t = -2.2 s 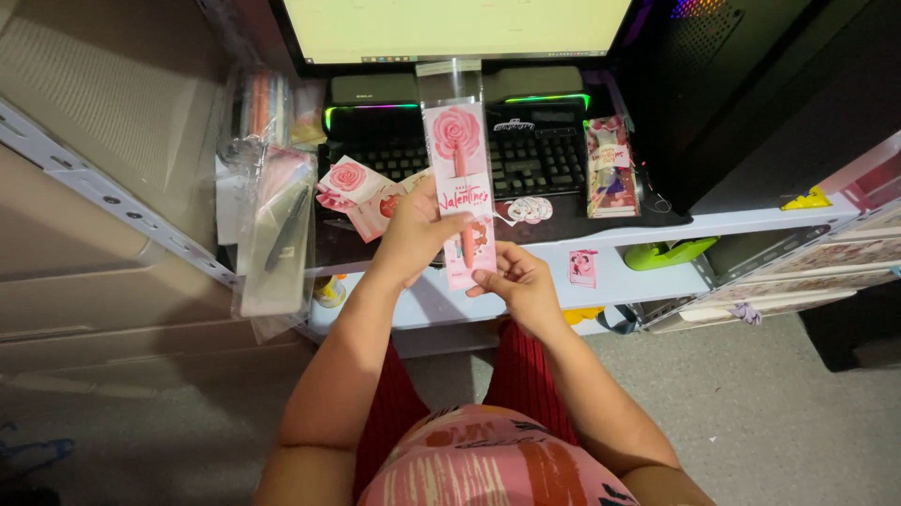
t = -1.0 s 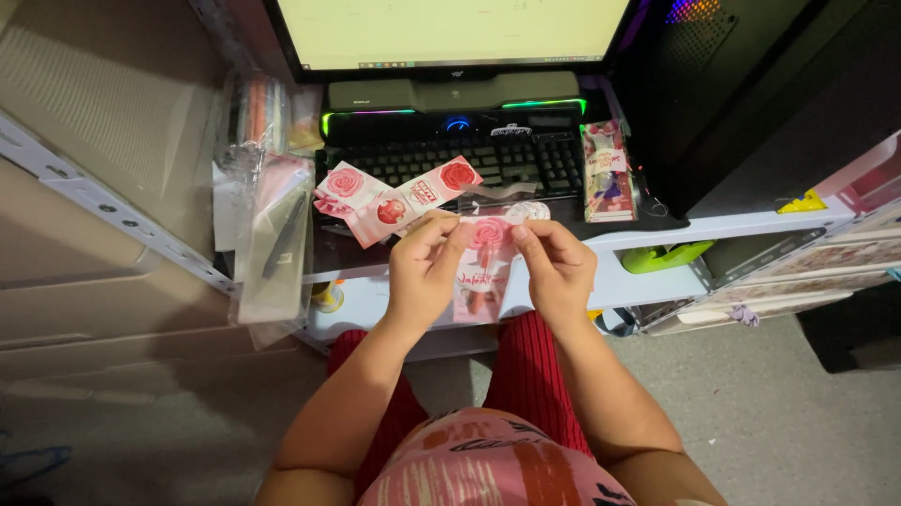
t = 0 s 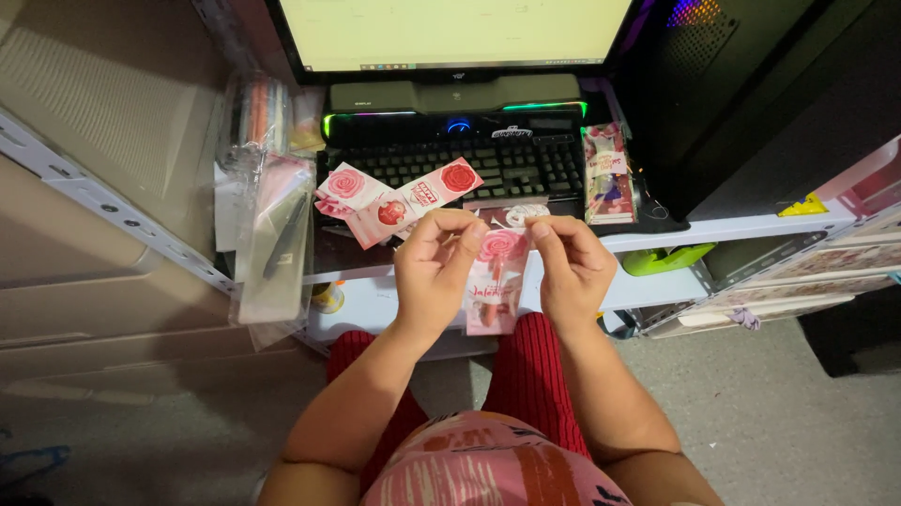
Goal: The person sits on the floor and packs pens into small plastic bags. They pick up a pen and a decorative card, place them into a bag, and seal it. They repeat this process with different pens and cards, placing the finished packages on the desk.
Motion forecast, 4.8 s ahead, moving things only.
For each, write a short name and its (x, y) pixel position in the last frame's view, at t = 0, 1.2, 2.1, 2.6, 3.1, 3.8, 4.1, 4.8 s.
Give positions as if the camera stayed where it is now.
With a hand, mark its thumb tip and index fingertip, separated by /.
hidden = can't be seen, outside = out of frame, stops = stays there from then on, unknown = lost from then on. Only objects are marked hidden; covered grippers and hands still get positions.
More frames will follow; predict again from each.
clear bag with pink pen and rose card: (493, 287) (506, 291) (504, 303) (485, 295) (502, 291) (526, 304) (515, 309) (503, 291)
left hand: (477, 225)/(479, 225) (489, 243)/(493, 228) (471, 245)/(487, 203) (468, 237)/(468, 236) (478, 226)/(471, 221) (510, 220)/(509, 227) (502, 213)/(496, 218) (410, 384)/(390, 393)
right hand: (539, 222)/(533, 223) (536, 239)/(544, 226) (506, 247)/(512, 242) (512, 230)/(512, 233) (519, 225)/(515, 222) (522, 239)/(514, 235) (519, 236)/(511, 229) (541, 228)/(535, 220)

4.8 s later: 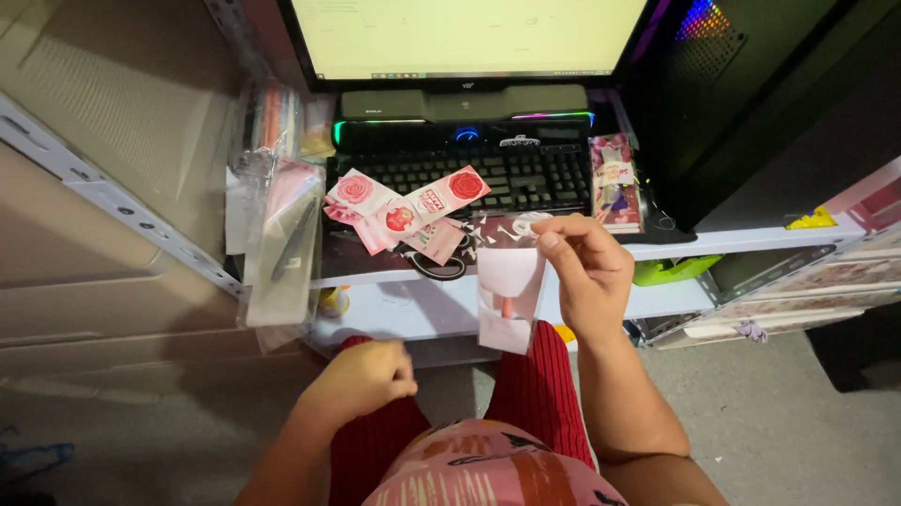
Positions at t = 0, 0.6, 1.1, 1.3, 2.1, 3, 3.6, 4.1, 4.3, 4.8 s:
clear bag with pink pen and rose card: (508, 298) (488, 306) (491, 305) (489, 298) (497, 289) (512, 294) (513, 292) (514, 290) (510, 282) (503, 275)
left hand: (414, 389)/(394, 398) (486, 259)/(480, 254) (487, 261)/(475, 256) (483, 251)/(475, 252) (490, 250)/(499, 242) (489, 250)/(497, 272) (485, 247)/(494, 271) (507, 252)/(504, 261) (508, 245)/(508, 261) (503, 243)/(508, 243)
right hand: (548, 236)/(542, 229) (532, 255)/(534, 229) (530, 257)/(538, 227) (532, 254)/(541, 224) (555, 246)/(560, 238) (573, 251)/(569, 256) (578, 255)/(571, 261) (579, 248)/(573, 256) (591, 245)/(582, 254) (525, 263)/(533, 219)

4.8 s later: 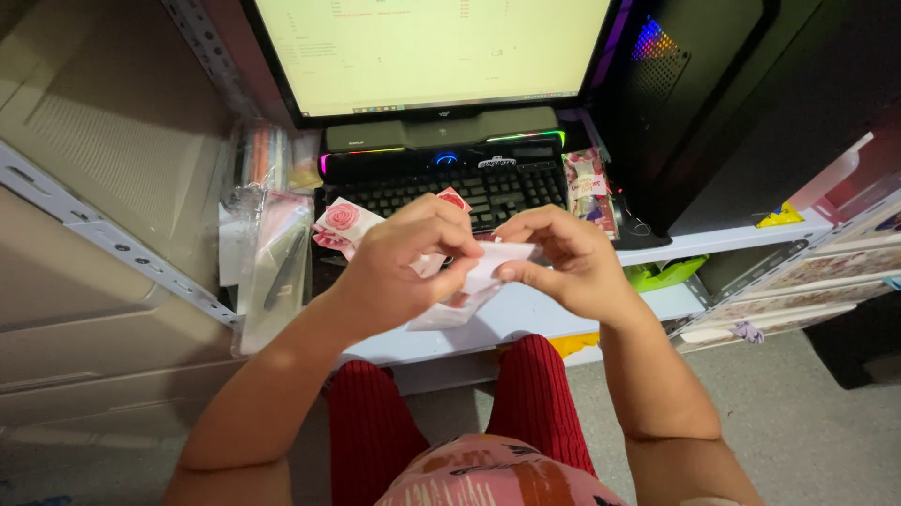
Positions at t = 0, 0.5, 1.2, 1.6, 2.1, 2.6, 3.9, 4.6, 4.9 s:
clear bag with pink pen and rose card: (476, 285) (473, 268) (463, 257) (484, 243) (647, 210) (641, 192) (627, 191) (589, 186) (597, 173)
stack of Valentine packages with purple item: (590, 193) (590, 193) (590, 193) (590, 193) (590, 193) (590, 193) (590, 193) (590, 193) (554, 203)
left hand: (472, 254)/(474, 253) (447, 223)/(445, 207) (465, 256)/(457, 235) (463, 237)/(467, 213) (465, 403)/(474, 390) (432, 408)/(434, 400) (434, 403)/(436, 400) (436, 418)/(438, 401) (473, 388)/(477, 372)
right hand: (498, 273)/(501, 231) (479, 296)/(463, 245) (458, 313)/(484, 242) (488, 298)/(489, 280) (618, 264)/(623, 252) (636, 250)/(646, 250) (651, 222)/(655, 229) (574, 230)/(574, 239) (585, 243)/(578, 243)

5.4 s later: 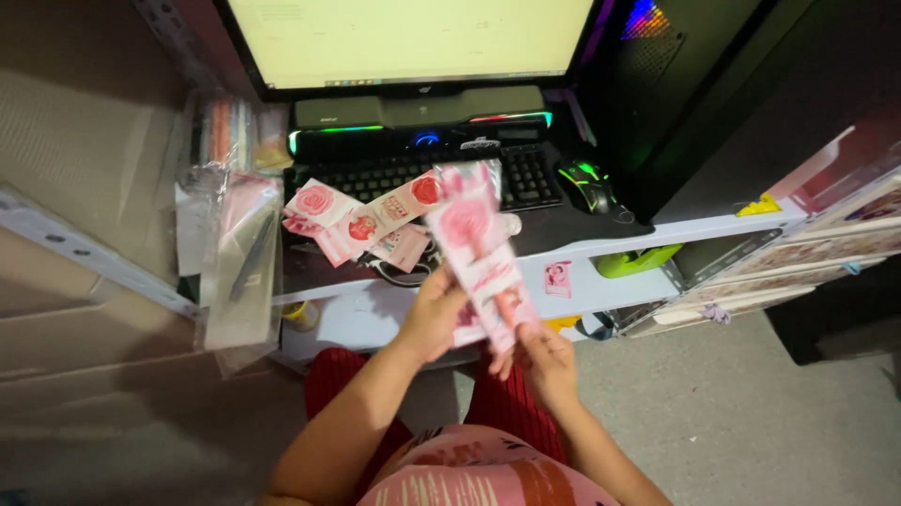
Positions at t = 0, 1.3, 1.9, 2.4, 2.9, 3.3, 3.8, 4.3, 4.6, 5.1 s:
clear bag with pink pen and rose card: (487, 273) (485, 242) (480, 251) (480, 254) (470, 262) (424, 257) (424, 266) (568, 197) (598, 157) (592, 149)
stack of Valentine packages with purple item: (465, 190) (432, 257) (427, 257) (427, 262) (421, 272) (377, 273) (389, 274) (533, 206) (564, 165) (562, 163)
left hand: (478, 280)/(483, 265) (426, 265)/(437, 256) (409, 251)/(434, 251) (410, 254)/(440, 250) (409, 264)/(425, 257) (368, 265)/(383, 254) (401, 283)/(390, 249) (448, 362)/(461, 337) (407, 369)/(419, 347) (382, 358)/(391, 331)
right hand: (523, 327)/(508, 331) (491, 308)/(488, 294) (484, 325)/(479, 294) (481, 332)/(476, 287) (470, 314)/(464, 286) (423, 313)/(417, 290) (416, 322)/(418, 292) (552, 234)/(545, 232) (582, 174)/(588, 165) (598, 163)/(623, 146)

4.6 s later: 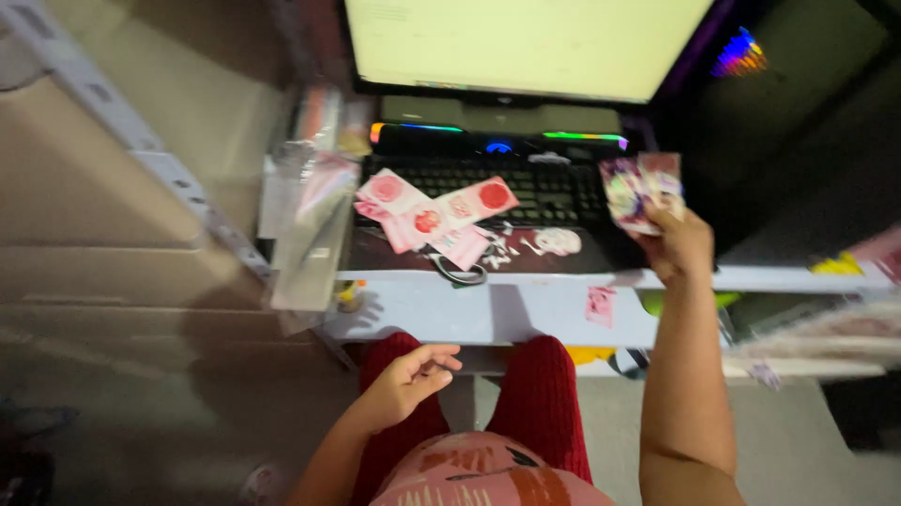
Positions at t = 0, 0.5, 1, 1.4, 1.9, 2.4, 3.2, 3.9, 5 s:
stack of Valentine packages with purple item: (626, 194) (621, 189) (609, 206) stops
gray pen: (324, 229) (324, 229) (324, 229) (324, 229) (316, 219) (383, 237) (500, 269) (502, 255) (548, 260)
Valentine card with red rose: (453, 211) (453, 211) (453, 211) (453, 211) (453, 211) (453, 211) (446, 211) (478, 244) (474, 301)
left hand: (446, 373)/(458, 354) (423, 358)/(434, 333) (403, 351)/(414, 320) (311, 261)/(286, 233) (315, 238)/(294, 227) (355, 231)/(348, 226) (398, 243)/(371, 229) (416, 283)/(406, 257) (456, 321)/(463, 276)
right hand: (643, 205)/(650, 197) (661, 196)/(690, 182) (656, 239)/(698, 224) (630, 263)/(659, 253) (612, 289)/(639, 278) (564, 297)/(565, 294) (533, 276)/(541, 262) (531, 249)/(526, 235) (580, 246)/(583, 227)

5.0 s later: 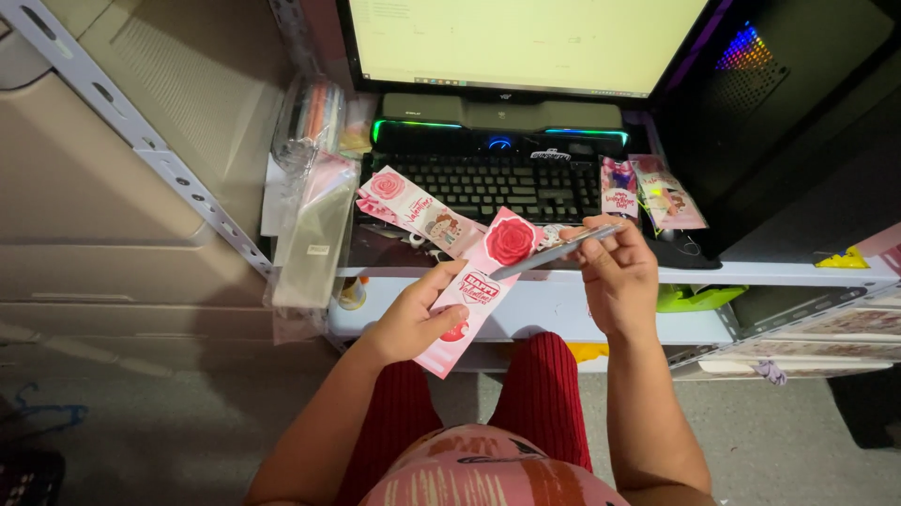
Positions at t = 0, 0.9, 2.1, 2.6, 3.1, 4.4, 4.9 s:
gray pen: (555, 253) (536, 256) (553, 246) (545, 254) (546, 249) (529, 263) (523, 265)
Valentine card with red rose: (477, 291) (471, 312) (483, 298) (484, 296) (495, 293) (495, 300) (493, 303)
left hand: (461, 312)/(469, 268) (470, 328)/(492, 282) (478, 324)/(502, 268) (480, 302)/(503, 262) (483, 319)/(506, 258) (472, 315)/(498, 269) (486, 324)/(501, 271)
right hand: (587, 240)/(591, 221) (554, 244)/(559, 206) (576, 236)/(594, 205) (552, 247)/(569, 209) (569, 229)/(567, 205) (545, 241)/(546, 217) (531, 245)/(535, 220)

